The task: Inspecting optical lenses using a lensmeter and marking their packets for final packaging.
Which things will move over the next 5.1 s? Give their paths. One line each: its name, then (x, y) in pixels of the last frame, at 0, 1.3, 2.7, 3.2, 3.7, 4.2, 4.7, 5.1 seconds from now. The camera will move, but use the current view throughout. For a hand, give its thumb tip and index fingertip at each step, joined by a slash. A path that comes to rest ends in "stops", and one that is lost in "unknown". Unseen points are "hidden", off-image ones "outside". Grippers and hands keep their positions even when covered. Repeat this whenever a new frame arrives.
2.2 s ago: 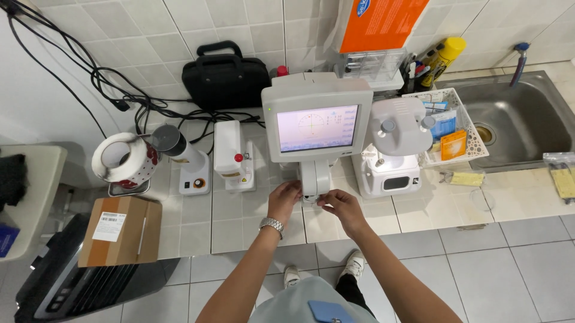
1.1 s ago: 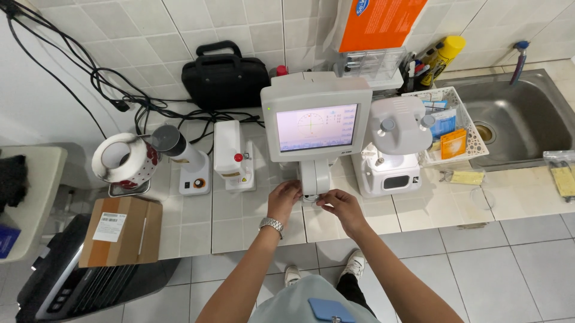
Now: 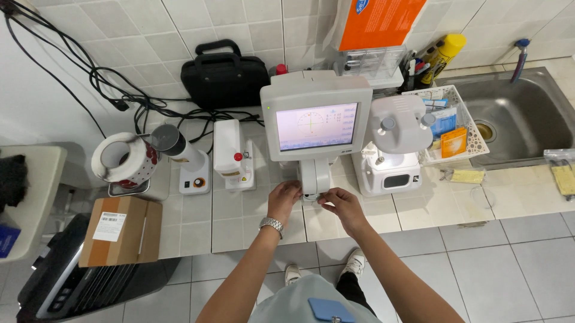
right hand: (324, 193)/(322, 196) (325, 191)/(325, 195) (339, 170)/(335, 163) (338, 172)/(333, 164) (335, 170)/(329, 164) (333, 168)/(329, 166) stops

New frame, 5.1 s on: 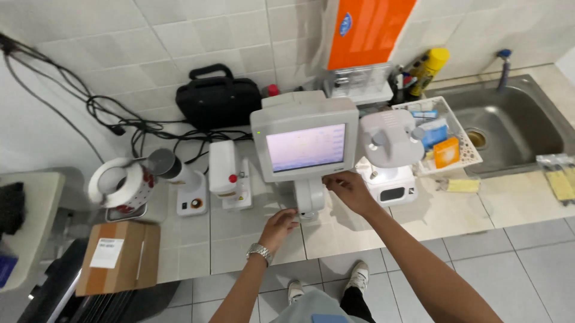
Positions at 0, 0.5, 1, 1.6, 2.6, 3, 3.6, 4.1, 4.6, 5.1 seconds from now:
clear round optical lens: (306, 216) (306, 217) (305, 217) (305, 218) (308, 217) (312, 220) (306, 219) (304, 220) (311, 220) (314, 228)
left hand: (291, 216)/(293, 210) (292, 214)/(295, 210) (292, 215)/(296, 211) (293, 217)/(297, 212) (293, 220)/(297, 213) (292, 217)/(296, 214) (291, 220)/(294, 213) (292, 222)/(296, 220) (301, 218)/(306, 217) (308, 231)/(307, 222)
right hand: (324, 183)/(320, 180) (328, 181)/(322, 182) (324, 182)/(324, 191) (326, 182)/(323, 187) (327, 181)/(326, 178) (325, 180)/(323, 182) (324, 186)/(324, 184) (329, 192)/(328, 194) (324, 210)/(319, 213) (336, 207)/(331, 211)

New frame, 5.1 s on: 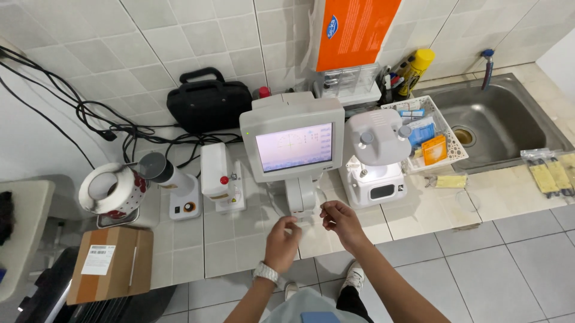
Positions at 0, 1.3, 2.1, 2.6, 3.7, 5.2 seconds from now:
clear round optical lens: (305, 225) (401, 191) (402, 189) (407, 184) (476, 268) (517, 246)
white marker pen: hidden hidden (397, 73) (472, 28) (488, 202) outside
black marker cap: hidden hidden hidden (437, 42) (441, 227) (474, 228)
left hand: (300, 229)/(299, 220) (412, 200)/(391, 175) (415, 200)/(393, 176) (415, 200)/(400, 170) (486, 301)/(466, 240) (489, 264)/(510, 216)
right hand: (327, 205)/(323, 209) (402, 70)/(398, 68) (401, 71)/(400, 66) (505, 25)/(492, 28) (454, 218)/(439, 214) (545, 289)/(566, 287)

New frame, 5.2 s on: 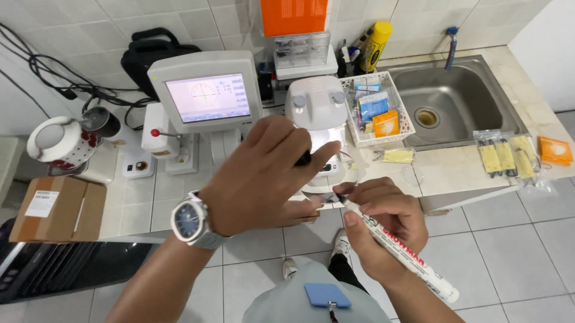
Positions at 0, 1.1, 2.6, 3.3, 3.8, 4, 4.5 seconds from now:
clear round optical lens: (334, 174) (267, 157) (271, 158) (275, 159) stops
white marker pen: (400, 250) (337, 224) (346, 219) (349, 216) (328, 231) (325, 229) (324, 227)
black marker cap: (304, 159) (233, 145) (238, 148) (244, 150) (251, 152) stops
left hand: (321, 195)/(329, 146) (265, 185)/(250, 125) (268, 185)/(259, 126) (272, 186)/(261, 127) (282, 181)/(261, 128) (283, 178)/(260, 127) (269, 150)/(259, 125)
right hand: (346, 211)/(363, 209) (283, 182)/(296, 189) (298, 177)/(315, 179) (301, 179)/(316, 180) (281, 192)/(296, 191) (278, 192)/(292, 192) (275, 188)/(290, 189)

